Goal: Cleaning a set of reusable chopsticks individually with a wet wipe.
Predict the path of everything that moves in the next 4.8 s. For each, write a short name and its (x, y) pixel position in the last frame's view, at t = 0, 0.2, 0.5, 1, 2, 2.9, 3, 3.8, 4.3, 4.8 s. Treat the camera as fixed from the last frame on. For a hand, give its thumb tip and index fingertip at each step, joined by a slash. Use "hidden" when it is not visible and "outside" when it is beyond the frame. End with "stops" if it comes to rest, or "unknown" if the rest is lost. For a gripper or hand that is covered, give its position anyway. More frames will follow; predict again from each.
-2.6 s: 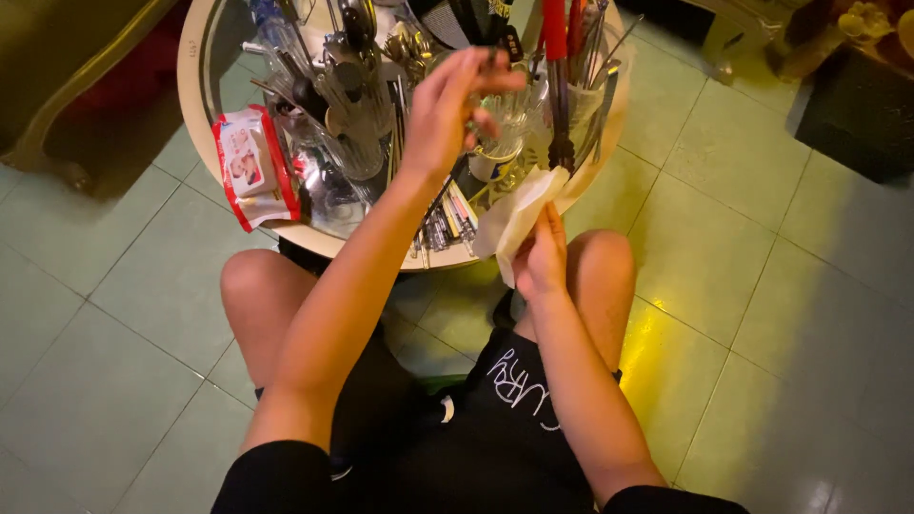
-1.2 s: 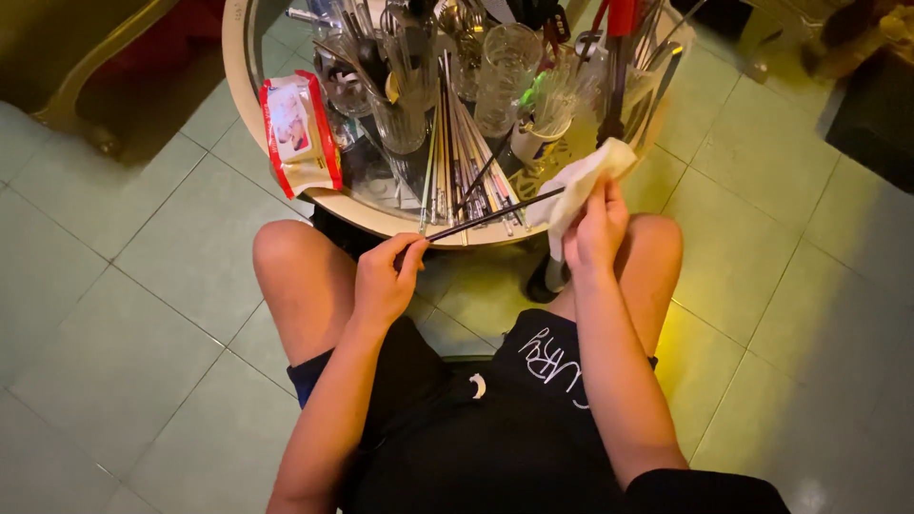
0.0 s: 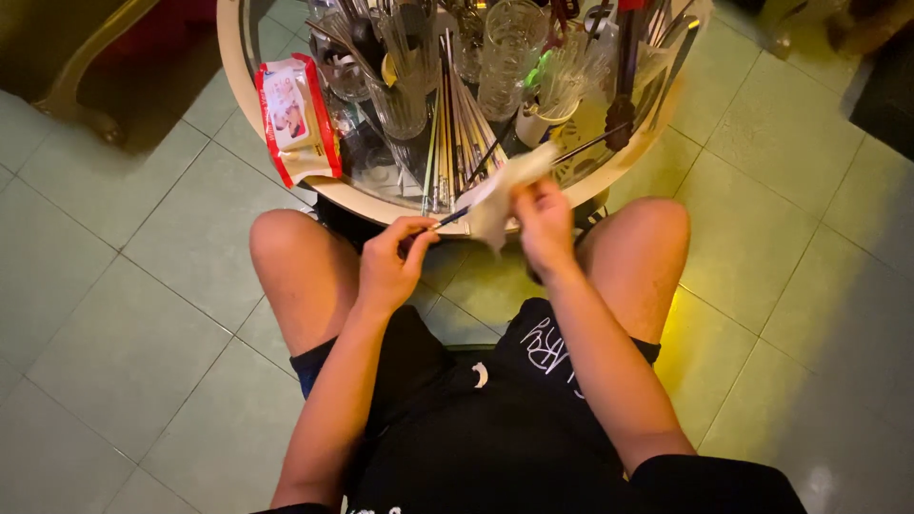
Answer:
white wet wipe: (503, 190) (592, 167) (577, 169) (568, 168) (591, 170) (486, 214) (521, 188) (630, 160) (559, 180) (664, 18)
black chopstick with gold band: (514, 180) (502, 197) (499, 199) (493, 197) (498, 199) (501, 197) (514, 202) (450, 230) (538, 157) (612, 33)
left hand: (430, 231)/(430, 221) (417, 226)/(419, 220) (418, 227)/(426, 234) (419, 227)/(411, 220) (424, 227)/(416, 223) (465, 277)/(462, 276) (467, 285)/(465, 284) (443, 303)/(448, 311) (500, 233)/(495, 231) (478, 122)/(477, 119)
right hand: (516, 190)/(513, 177) (613, 161)/(608, 145) (596, 165)/(592, 151) (579, 161)/(582, 155) (624, 157)/(608, 145) (495, 203)/(492, 193) (527, 179)/(522, 169) (661, 151)/(660, 134) (571, 130)/(565, 120) outside

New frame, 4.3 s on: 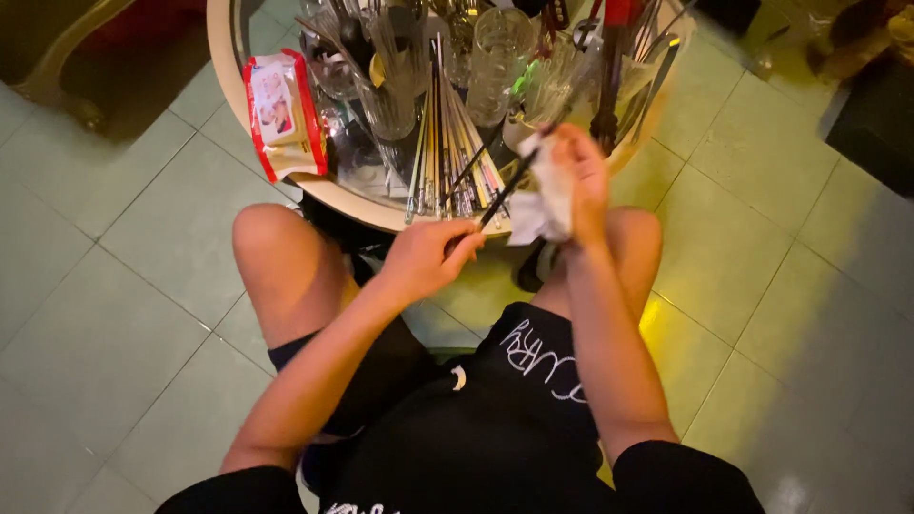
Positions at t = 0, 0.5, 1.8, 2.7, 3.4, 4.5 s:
white wet wipe: (543, 193) (648, 44) (630, 35) (602, 92) (586, 79) (567, 91)
black chopstick with gold band: (523, 168) (599, 54) (579, 20) hidden hidden hidden
black chopstick: (468, 168) (468, 168) (468, 168) (468, 168) (460, 164) (522, 55)
left hand: (481, 241)/(477, 238) (466, 131)/(465, 128) (457, 148)/(459, 137) outside (445, 190)/(433, 189) (514, 39)/(509, 24)
right hand: (556, 145)/(551, 134) outside outside (648, 25)/(611, 40) (623, 18)/(602, 17) (588, 35)/(579, 36)

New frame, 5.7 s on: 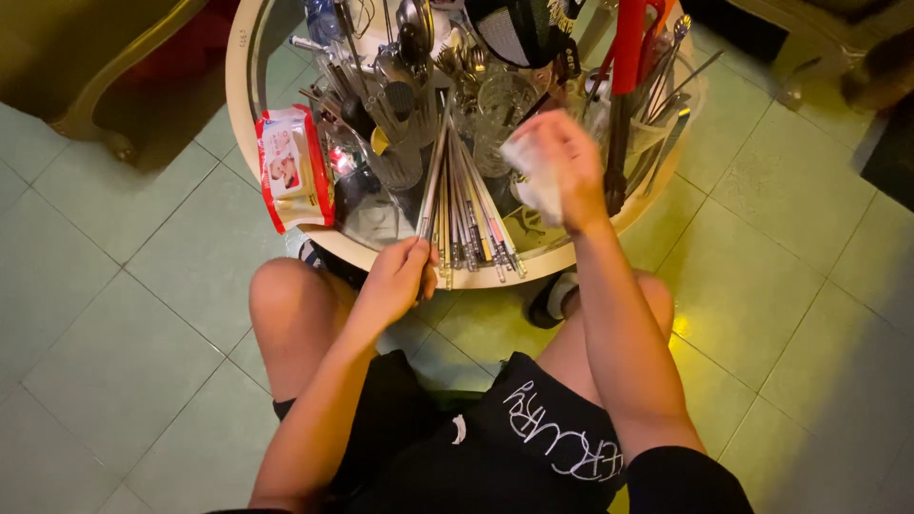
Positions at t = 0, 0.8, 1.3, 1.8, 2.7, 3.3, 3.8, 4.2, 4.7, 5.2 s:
white wet wipe: (534, 171) (532, 218) (646, 79) (543, 118) (474, 310) (458, 321) (467, 324) (502, 291) (571, 229) (542, 133)
pair of dark glossy chopsticks: (431, 193) (474, 192) (503, 125) (532, 57) (528, 95) (528, 95) (528, 95) (528, 95) hidden hidden
pair of mint green chopsticks: hidden hidden hidden hidden (398, 203) (406, 203) (452, 251) (487, 241) (599, 147) (570, 61)
left hand: (425, 242)/(434, 264) (406, 256)/(430, 243) (438, 241)/(442, 232) (419, 238)/(404, 227) (425, 241)/(405, 241) (424, 247)/(406, 248) (441, 327)/(448, 336) (425, 315)/(457, 313) (430, 216)/(419, 212) (435, 226)/(412, 219)
right hand: (541, 129)/(528, 131) (438, 249)/(457, 230) (604, 36)/(602, 54) (512, 69)/(533, 54) (453, 256)/(445, 241) (433, 283)/(425, 268) (431, 282)/(440, 254) (436, 271)/(466, 259) (613, 154)/(580, 163) (527, 45)/(544, 53)

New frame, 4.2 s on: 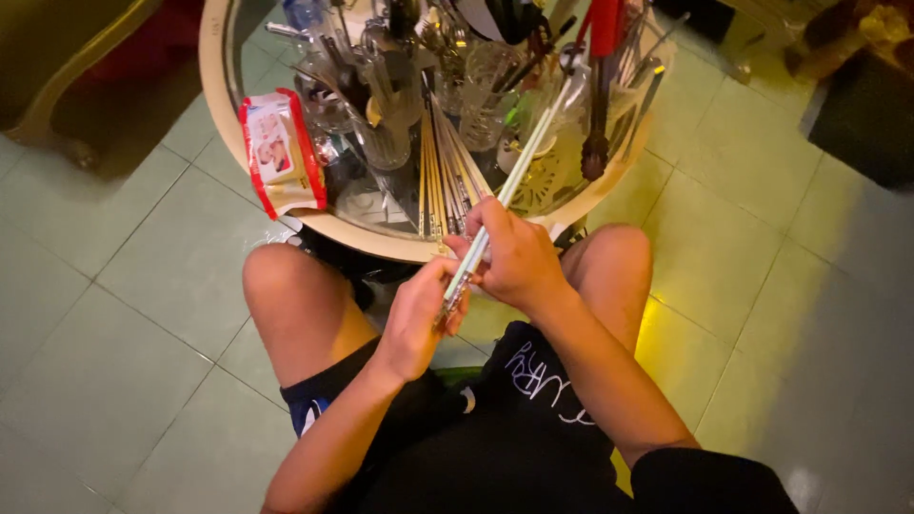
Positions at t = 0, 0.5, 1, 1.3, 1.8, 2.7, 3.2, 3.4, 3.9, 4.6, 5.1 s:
white wet wipe: (510, 256) (575, 184) (537, 107) (531, 114) (508, 196) (498, 220) (563, 100) (538, 82) (528, 114) (497, 207) (468, 219)
pair of mint green chopsticks: (506, 193) (603, 98) (560, 37) (533, 46) (504, 72) (504, 72) hidden hidden hidden hidden hidden
pair of yellow chopsticks: (427, 174) (427, 174) (427, 174) (427, 174) (427, 174) (433, 196) (592, 12) (533, 3) (480, 51) stops
pair of yellow chopsticks: hidden hidden hidden hidden hidden hidden hidden (420, 167) (420, 167) (470, 237) (509, 184)
left hand: (443, 279)/(470, 279) (431, 197)/(419, 195) (431, 213)/(407, 208) (429, 220)/(408, 217) (436, 216)/(413, 217) (448, 279)/(459, 292) (439, 209)/(425, 208) (440, 212)/(413, 207) (422, 211)/(407, 216) (445, 289)/(461, 278) (429, 254)/(434, 219)
right hand: (447, 242)/(475, 228) (612, 107)/(577, 126) (519, 25)/(534, 33) (508, 50)/(521, 39) (503, 134)/(501, 118) (448, 256)/(425, 231) (580, 24)/(578, 31) outside/(546, 0) (522, 55)/(522, 24) (445, 235)/(463, 228) (441, 229)/(473, 222)

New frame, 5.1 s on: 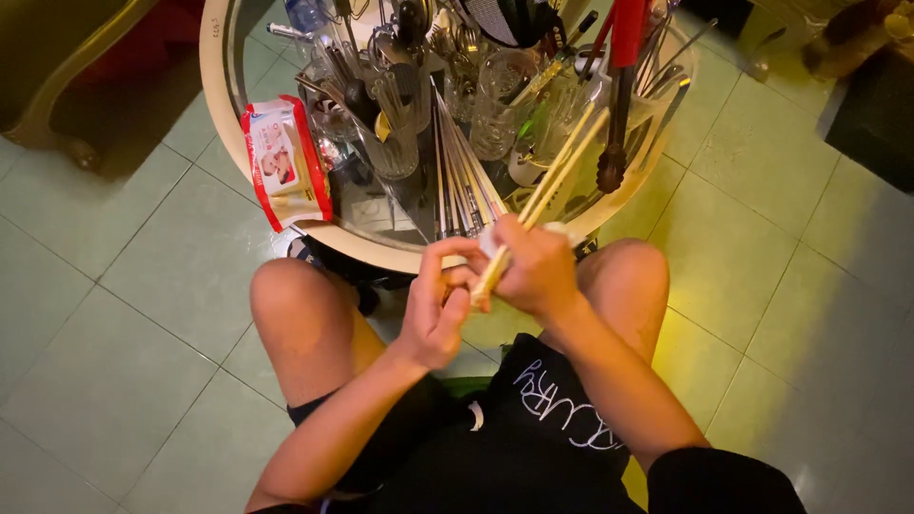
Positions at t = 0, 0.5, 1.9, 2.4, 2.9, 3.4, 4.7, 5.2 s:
white wet wipe: (497, 240) (596, 120) (480, 278) (529, 222) (547, 199) (547, 109) (539, 230) (572, 135)
pair of yellow chopsticks: (540, 200) (646, 51) (553, 69) (553, 69) (553, 69) hidden hidden hidden
pair of dark purple chopsticks: hidden hidden (459, 183) (470, 191) (602, 146) (533, 36) hidden hidden
pair of silver-gray chopsticks: hidden hidden (431, 183) (434, 175) (434, 175) (434, 175) (463, 210) (629, 65)
left hand: (458, 282)/(463, 242) (452, 209)/(436, 197) (437, 228)/(427, 238) (465, 244)/(473, 240) (447, 232)/(459, 233) (435, 218)/(418, 208) (456, 265)/(472, 274) (467, 211)/(469, 216)
right hand: (468, 250)/(502, 243) (645, 13)/(623, 32) (458, 244)/(449, 210) (468, 235)/(449, 202) (574, 137)/(566, 127) (525, 48)/(541, 31) (474, 259)/(448, 231) (576, 70)/(588, 71)

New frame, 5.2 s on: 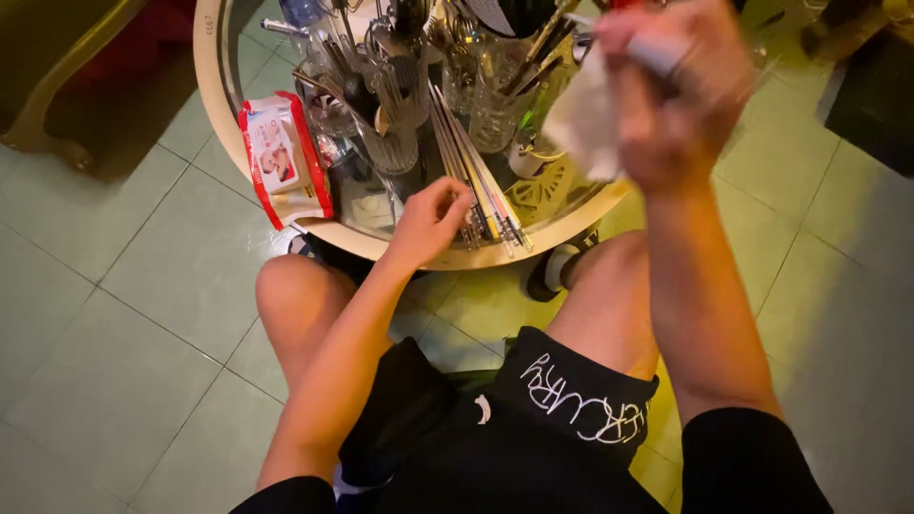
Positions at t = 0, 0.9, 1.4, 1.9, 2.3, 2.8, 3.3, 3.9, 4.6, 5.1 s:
white wet wipe: (583, 120) (565, 158) (495, 270) (611, 164) (572, 91) (559, 176) (491, 259) (551, 174) (564, 120) (560, 116)
pair of white chopsticks: hidden (455, 154) (452, 193) (531, 217) (548, 38) hidden hidden hidden hidden hidden
pair of pale pink chopsticks: hidden hidden hidden (454, 159) (454, 159) (454, 159) (434, 168) (504, 164) (581, 21) (534, 31)
left hand: (472, 202)/(474, 207) (477, 208)/(450, 211) (461, 226)/(452, 235) (494, 279)/(522, 275) (469, 206)/(450, 205) (476, 199)/(450, 206) (446, 218)/(430, 219) (473, 243)/(502, 251) (488, 194)/(455, 174) (476, 201)/(458, 160)
right hand: (587, 52)/(599, 53) (583, 96)/(584, 77) (480, 237)/(470, 204) (506, 229)/(499, 203) (587, 13)/(610, 14) (583, 109)/(586, 91) (470, 220)/(460, 200) (496, 193)/(484, 176) (549, 27)/(549, 25) (548, 28)/(569, 37)

